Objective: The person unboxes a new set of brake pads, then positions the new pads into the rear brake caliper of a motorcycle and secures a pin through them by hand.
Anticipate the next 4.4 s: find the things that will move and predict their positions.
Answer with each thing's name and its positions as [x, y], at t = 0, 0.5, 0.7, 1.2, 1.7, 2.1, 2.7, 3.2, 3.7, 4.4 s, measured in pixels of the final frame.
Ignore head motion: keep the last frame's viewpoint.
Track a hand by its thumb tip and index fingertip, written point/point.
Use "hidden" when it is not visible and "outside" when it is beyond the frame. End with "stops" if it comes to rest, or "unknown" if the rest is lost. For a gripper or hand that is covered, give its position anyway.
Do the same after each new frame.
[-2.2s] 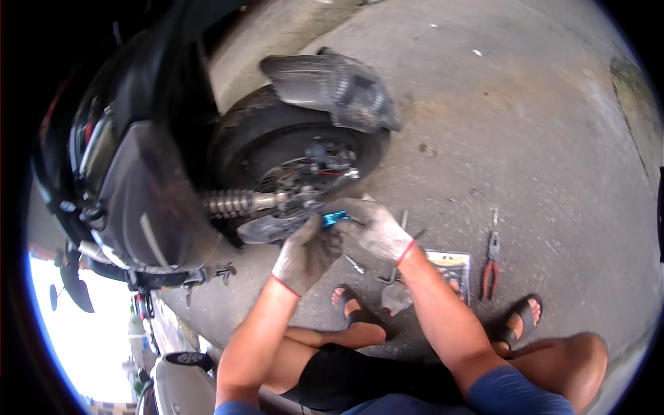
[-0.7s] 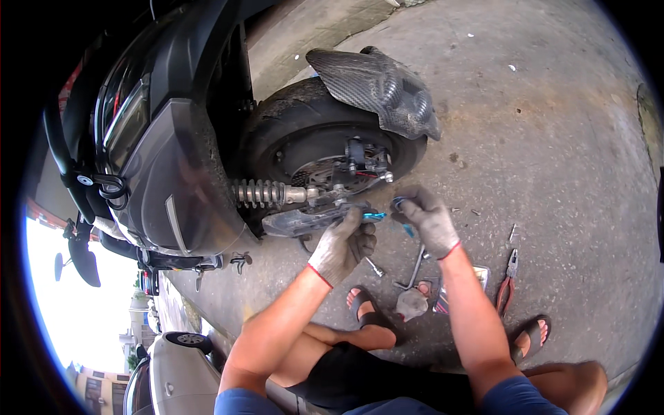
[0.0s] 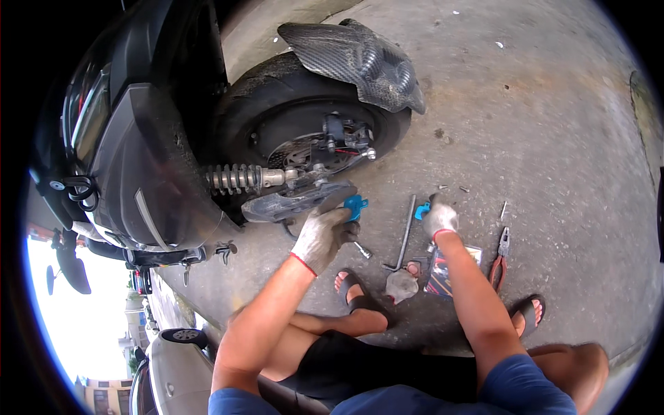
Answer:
blue brake pad: [355, 206] [352, 196] [345, 196] [344, 193] [337, 191] [342, 188] [345, 189] [349, 190] [348, 191] [354, 198]
blue brake pad: [422, 212] [420, 213] [413, 212] [352, 199] [337, 196] [342, 195] [346, 195] [350, 197] [349, 199] [357, 208]
dark worn brake pad: hidden hidden hidden hidden hidden hidden [389, 179] [379, 178] [369, 183] [367, 189]
left hand: [347, 210]/[356, 196] [333, 197]/[348, 202] [326, 193]/[347, 206] [331, 188]/[348, 192] [340, 195]/[341, 189] [337, 191]/[347, 190] [341, 192]/[350, 187] [349, 196]/[353, 192] [342, 194]/[352, 191] [360, 215]/[355, 190]
right hand: [432, 212]/[434, 204] [432, 214]/[430, 206] [421, 213]/[424, 204] [359, 204]/[364, 198] [390, 181]/[389, 181] [399, 170]/[379, 163] [401, 162]/[380, 169] [386, 175]/[374, 178] [370, 186]/[364, 177] [372, 187]/[365, 182]

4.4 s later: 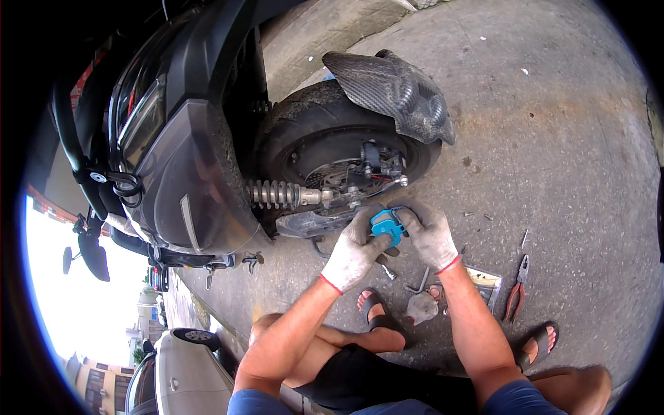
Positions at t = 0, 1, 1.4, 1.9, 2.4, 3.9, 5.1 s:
left hand: [389, 238]/[385, 214] [386, 228]/[380, 206] [380, 224]/[374, 204] [379, 225]/[374, 206] [380, 227]/[375, 215] [381, 230]/[374, 209] [384, 236]/[378, 212]
right hand: [401, 212]/[395, 207] [402, 218]/[397, 207] [400, 225]/[392, 204] [397, 228]/[393, 206] [397, 226]/[388, 209] [400, 225]/[393, 215] [404, 221]/[403, 213]

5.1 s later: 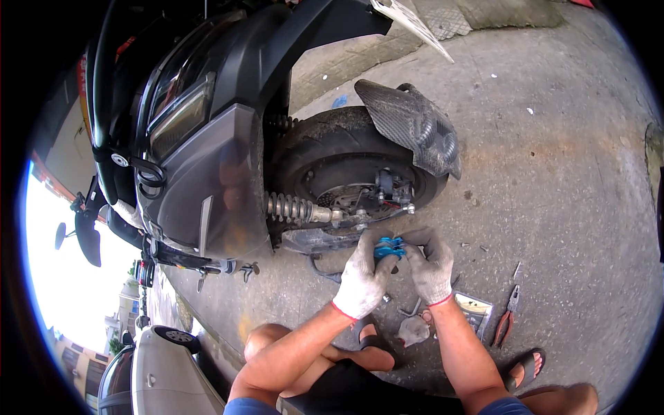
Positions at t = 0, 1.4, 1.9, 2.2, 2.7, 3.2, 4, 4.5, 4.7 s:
blue brake pad: [389, 245] [387, 248] [383, 248] [400, 245] [385, 258] [396, 281] [398, 283] [398, 287] [404, 298]
blue brake pad: [389, 252] [386, 253] [382, 254] [398, 250] [384, 263] [394, 285] [396, 287] [396, 291] [403, 303]
dark worn brake pad: hidden [396, 241] [395, 245] [410, 243] [395, 254] hidden hidden hidden hidden
dark worn brake pad: hidden hidden hidden hidden hidden hidden [425, 297] [438, 287] [438, 291]
left hand: [389, 258]/[385, 236] [394, 254]/[390, 241] [390, 257]/[388, 243] [403, 253]/[406, 243] [387, 265]/[393, 247] [395, 286]/[403, 270] [396, 288]/[403, 272] [395, 292]/[404, 275] [399, 302]/[413, 286]
right hand: [409, 246]/[409, 238] [440, 230]/[433, 222] [429, 287]/[428, 282] [429, 319]/[434, 304] [434, 312]/[438, 307] [435, 307]/[438, 302] [432, 282]/[426, 280] [438, 276]/[431, 271] [442, 279]/[437, 274]

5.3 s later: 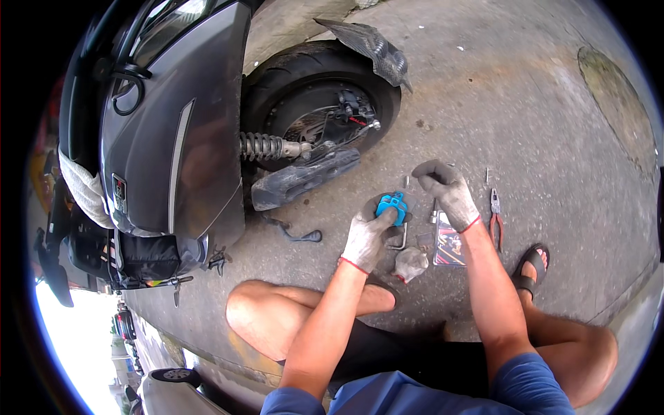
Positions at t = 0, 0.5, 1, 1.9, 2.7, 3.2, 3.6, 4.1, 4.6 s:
dark worn brake pad: [420, 177] [408, 190] [420, 185] stops
right hand: [423, 182]/[417, 174] [410, 195]/[405, 189] [423, 184]/[420, 179] [420, 188]/[415, 182] unknown

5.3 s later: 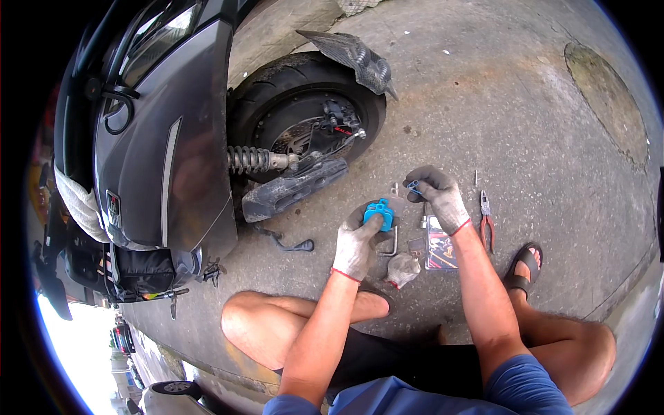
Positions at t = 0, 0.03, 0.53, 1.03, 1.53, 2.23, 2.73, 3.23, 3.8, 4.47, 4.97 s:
right hand: [420, 184]/[412, 177] [419, 185]/[411, 177] [419, 182]/[412, 176] [415, 184]/[407, 179] [415, 187]/[403, 181] [412, 187]/[405, 182] [413, 190]/[407, 185] [413, 189]/[407, 181] [408, 199]/[402, 191] [409, 199]/[402, 191] unknown

